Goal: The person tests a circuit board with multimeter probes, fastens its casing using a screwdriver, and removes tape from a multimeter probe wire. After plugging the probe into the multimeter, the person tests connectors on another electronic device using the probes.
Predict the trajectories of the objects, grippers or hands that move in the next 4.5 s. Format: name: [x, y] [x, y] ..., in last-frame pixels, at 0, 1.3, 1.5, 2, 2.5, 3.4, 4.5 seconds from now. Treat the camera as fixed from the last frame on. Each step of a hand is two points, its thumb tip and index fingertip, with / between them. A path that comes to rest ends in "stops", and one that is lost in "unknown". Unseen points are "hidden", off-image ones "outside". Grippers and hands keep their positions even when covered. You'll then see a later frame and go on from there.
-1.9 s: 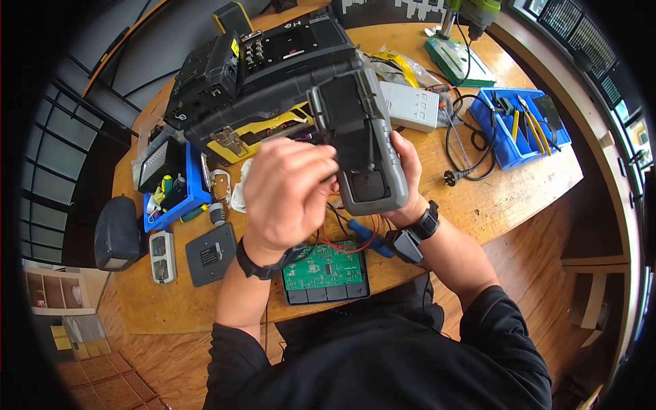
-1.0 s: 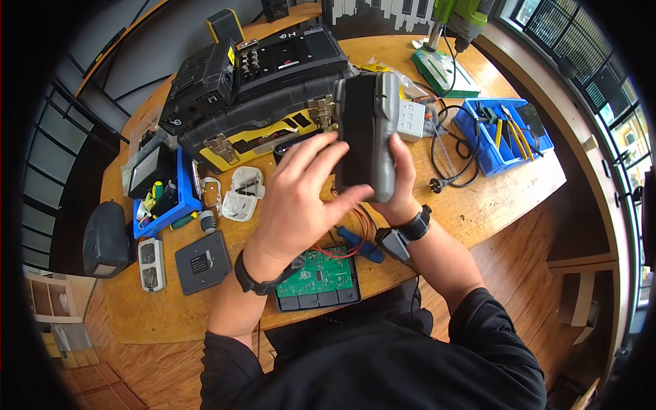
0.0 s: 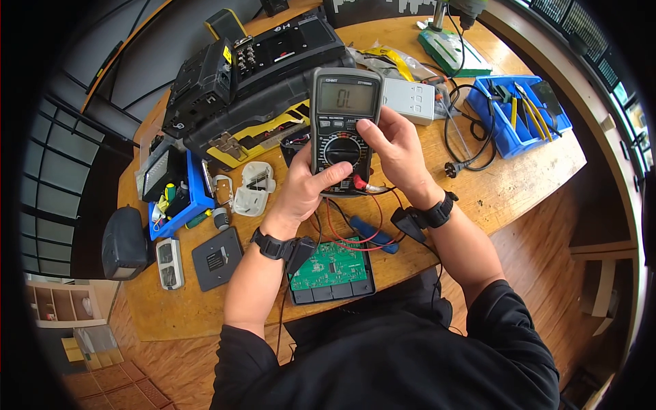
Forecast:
grey digital multimeter: [345, 131] [338, 130] [347, 128] [409, 122] stops
dark grey back cover with label: [217, 258] [217, 258] [217, 258] [217, 258] [217, 258] [217, 258] [215, 276]
left hand: [349, 168]/[350, 141] [335, 145]/[346, 134] [344, 148]/[346, 132] [355, 165]/[322, 126] [269, 188]/[241, 154] [321, 303]/[283, 271] [213, 311]/[194, 263]
right hand: [357, 122]/[350, 113] [343, 142]/[342, 108] [353, 131]/[350, 100] [413, 120]/[416, 105] [414, 115]/[424, 98] [383, 250]/[380, 241] [390, 242]/[391, 226]

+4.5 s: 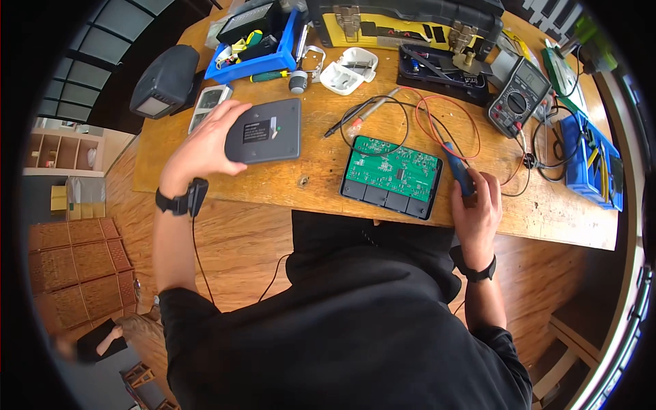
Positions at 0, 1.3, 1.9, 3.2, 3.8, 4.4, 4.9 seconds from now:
dark grey back cover with label: [263, 131] [385, 185] [398, 178] [395, 181] stops
blue-handled screwdriver: [457, 167] [449, 176] [455, 170] [495, 173] [487, 173] [490, 177] [483, 179]
black multimeter probe lead: [420, 111] [434, 133] [424, 125] stops
left hand: [242, 167]/[251, 107] [341, 200]/[374, 146] [362, 203]/[389, 143] [355, 207]/[392, 147] [357, 209]/[392, 148] stops
right hand: [461, 185]/[472, 170] [438, 145]/[446, 141] [454, 191]/[467, 171] [503, 174]/[513, 162] [492, 176]/[506, 161] [493, 178]/[508, 164] [485, 180]/[500, 166]

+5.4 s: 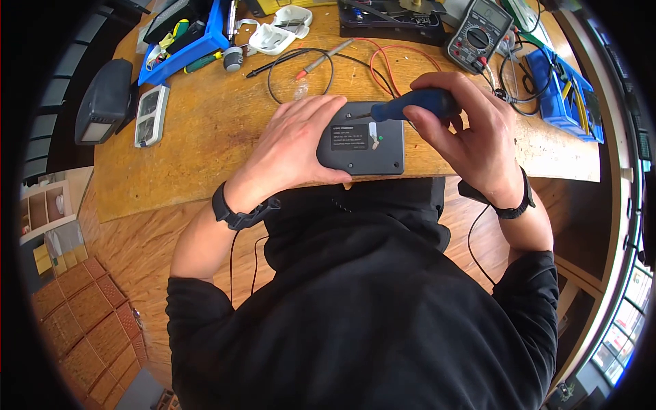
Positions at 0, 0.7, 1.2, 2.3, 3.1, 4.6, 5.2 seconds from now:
blue-handled screwdriver: [406, 107] [404, 100] [400, 100] [364, 79] [342, 85] [349, 77] [347, 89]
right hand: [404, 114]/[420, 85] [400, 109]/[419, 78] [396, 110]/[414, 80] [358, 82]/[355, 58] [341, 93]/[344, 69] [338, 88]/[323, 46] [348, 99]/[331, 65]

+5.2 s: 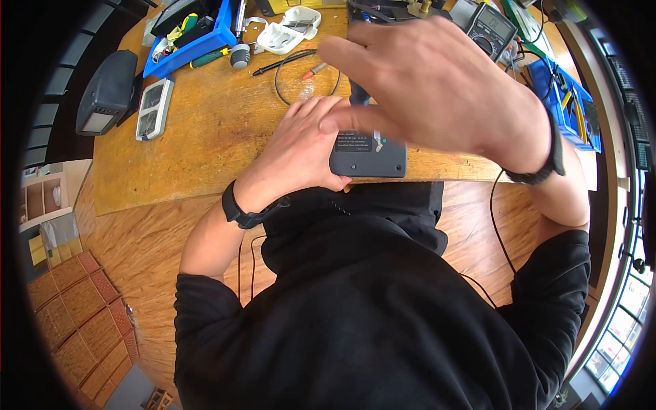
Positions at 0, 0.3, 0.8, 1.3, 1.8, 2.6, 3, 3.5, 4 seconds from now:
blue-handled screwdriver: [359, 90] [355, 84] [354, 91] [361, 92] [366, 76] [363, 82] [361, 91] [356, 92] [351, 94]
right hand: [359, 101]/[345, 66] [359, 98]/[337, 62] [347, 111]/[330, 74] [347, 103]/[325, 60] [364, 96]/[343, 55] [369, 98]/[341, 61] [356, 107]/[338, 61] [370, 112]/[329, 78] [343, 98]/[308, 55]

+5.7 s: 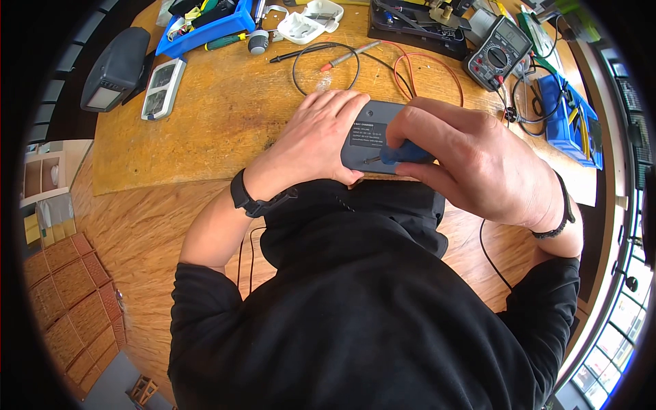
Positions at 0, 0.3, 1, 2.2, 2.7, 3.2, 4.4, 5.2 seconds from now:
charger casing with green circuit board: [372, 139] [371, 136] [367, 149] [377, 120] [359, 140] [371, 129] [354, 114] [402, 107]
dark grey back cover with label: [371, 137] [370, 134] [365, 147] [376, 118] [358, 138] [370, 126] [349, 112] hidden
blue-handled screwdriver: [404, 154] [399, 133] [380, 144] hidden [383, 151] [499, 113] [439, 92] [439, 92]
black multimeter probe lead: [381, 64] [381, 64] [381, 64] [381, 64] [381, 64] [381, 64] [426, 78] outside
left hand: [356, 170]/[365, 96] [353, 172]/[366, 98] [356, 170]/[364, 100] [356, 170]/[366, 97] [355, 168]/[366, 97] [344, 170]/[353, 81] [331, 159]/[339, 70] [348, 148]/[387, 112]
right hand: [405, 173]/[404, 147] [405, 141]/[401, 105] [380, 152]/[373, 121] [381, 199]/[383, 157] [377, 172]/[396, 137] [514, 125]/[519, 114] [410, 106]/[414, 86] [431, 94]/[429, 80]

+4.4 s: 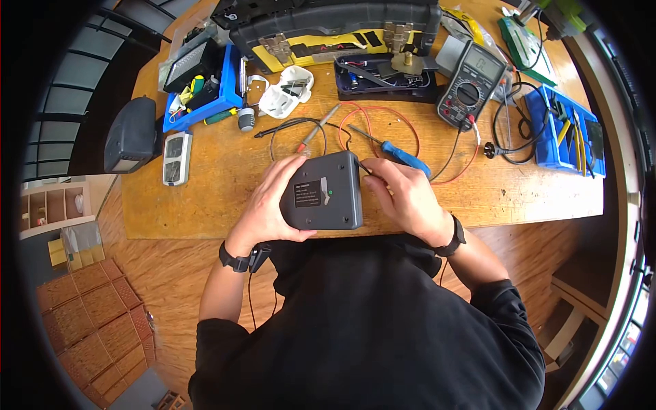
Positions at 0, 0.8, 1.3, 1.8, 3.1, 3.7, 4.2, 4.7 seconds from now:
charger casing with green circuit board: [324, 193] [344, 203] [369, 175] [358, 177] [433, 176] [462, 172] [471, 6] outside
black electronic device with metal connectors: outside outside outside outside outside outside [282, 148] hidden
black multimeter probe lead: [365, 169] [318, 91] stops
left hand: [311, 230]/[306, 157] [298, 251]/[342, 197] [346, 210]/[344, 183] [332, 209]/[329, 182] outside [394, 16]/outside [267, 200]/[272, 183] unknown
right hand: [367, 182]/[368, 164] [367, 187]/[369, 168] [392, 178]/[391, 149] [384, 175]/[384, 157] [474, 180]/[457, 164] [502, 176]/[486, 161] [516, 16]/[501, 14] outside

